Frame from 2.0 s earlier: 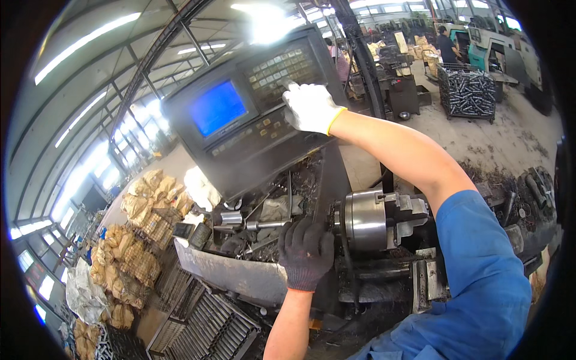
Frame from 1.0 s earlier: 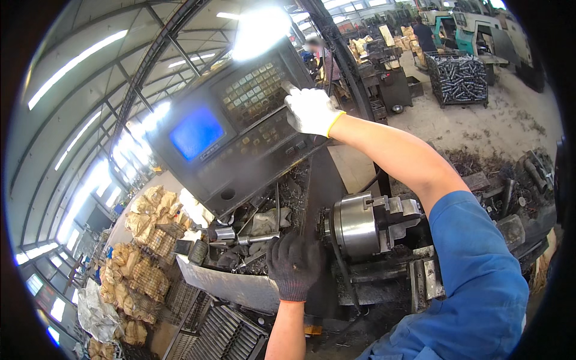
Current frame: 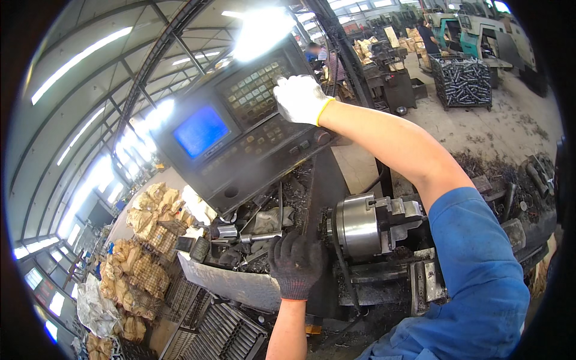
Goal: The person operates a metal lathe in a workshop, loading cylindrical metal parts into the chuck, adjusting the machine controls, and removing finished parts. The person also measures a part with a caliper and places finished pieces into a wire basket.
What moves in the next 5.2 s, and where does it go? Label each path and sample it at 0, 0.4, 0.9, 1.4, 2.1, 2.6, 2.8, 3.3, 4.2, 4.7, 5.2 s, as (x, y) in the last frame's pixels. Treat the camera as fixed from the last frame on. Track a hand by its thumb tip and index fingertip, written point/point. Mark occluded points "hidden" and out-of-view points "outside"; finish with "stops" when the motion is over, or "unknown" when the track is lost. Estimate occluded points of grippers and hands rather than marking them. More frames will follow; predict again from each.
right hand: (285, 102)/(286, 97) (276, 99)/(278, 93) (292, 87)/(295, 81) (291, 90)/(294, 83) (278, 138)/(280, 132) (265, 142)/(267, 136) (270, 132)/(274, 126) (269, 111)/(271, 104) (295, 117)/(296, 112) (281, 105)/(283, 99) (290, 90)/(293, 81)

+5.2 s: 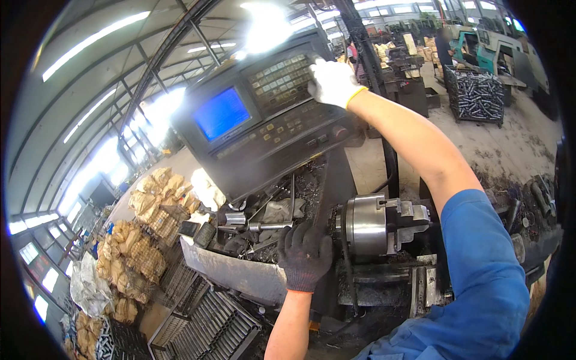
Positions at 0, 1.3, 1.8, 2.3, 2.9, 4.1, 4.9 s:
right hand: (314, 84)/(316, 75) (305, 125)/(307, 119) (296, 136)/(296, 130) (311, 147)/(313, 140) (303, 131)/(304, 127) (289, 111)/(291, 104) (294, 138)/(295, 132)

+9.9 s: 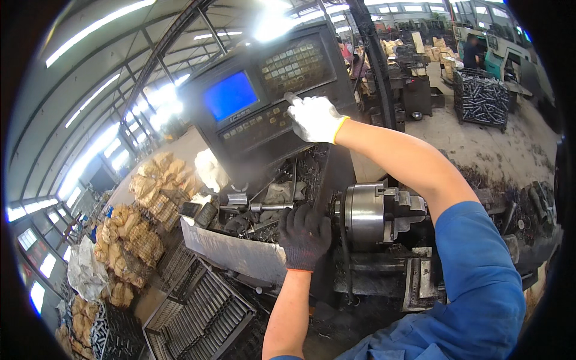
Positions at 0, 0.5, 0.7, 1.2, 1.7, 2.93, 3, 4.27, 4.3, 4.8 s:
hollow steel tube: hidden hidden hidden hidden (241, 308) outside outside hidden hidden hidden
hollow steel tube: hidden hidden hidden hidden (249, 302) outside outside hidden hidden hidden
left hand: (324, 219)/(314, 210) (331, 239)/(326, 227) (319, 339)/(312, 334) outside (215, 359)/(213, 358) outside outside unknown
right hand: (298, 124)/(298, 117) (270, 215)/(240, 206) (268, 352)/(232, 345) (243, 341)/(243, 335) (256, 306)/(258, 311) outside outside unknown

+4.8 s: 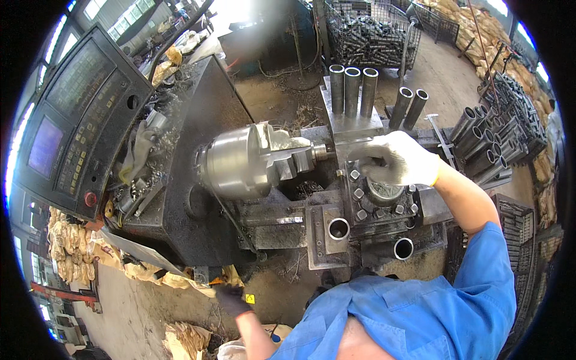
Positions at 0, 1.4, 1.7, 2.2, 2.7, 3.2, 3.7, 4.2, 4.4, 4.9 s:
hollow steel tube: (337, 228) (337, 228) (337, 228) (337, 228) (282, 172) (339, 148) (337, 152) (318, 151) stops
hollow steel tube: (320, 152) (338, 151) (342, 149) (369, 146) hidden hidden hidden (371, 151) (369, 150) (424, 105)
left hand: (219, 283)/(223, 277) (314, 157)/(313, 141) (316, 154)/(315, 140) (325, 217)/(311, 188) (262, 162)/(272, 144) (254, 260)/(256, 257) (199, 289)/(209, 288) (201, 285)/(210, 292) (203, 289)/(213, 290) (121, 183)/(111, 178)
right hand: (366, 171)/(351, 156) (371, 157)/(363, 157) (374, 158)/(368, 157) (392, 156)/(389, 141) (334, 194)/(320, 169) (369, 154)/(368, 142) (363, 159)/(361, 152) (310, 155)/(306, 152) (361, 148)/(346, 129) (418, 120)/(423, 103)

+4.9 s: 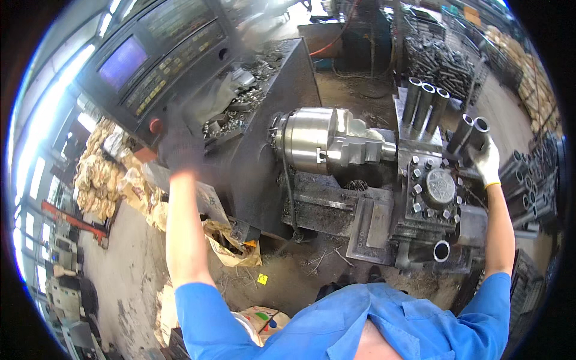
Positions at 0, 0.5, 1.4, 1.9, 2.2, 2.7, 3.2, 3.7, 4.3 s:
hollow steel tube: (479, 134) (530, 210) outside outside outside hidden hidden hidden hidden
left hand: (190, 123)/(178, 117) (264, 227)/(257, 221) outside outside outside outside outside outside unknown
right hand: (471, 147)/(478, 132) (525, 212)/(538, 188) outside outside outside unknown

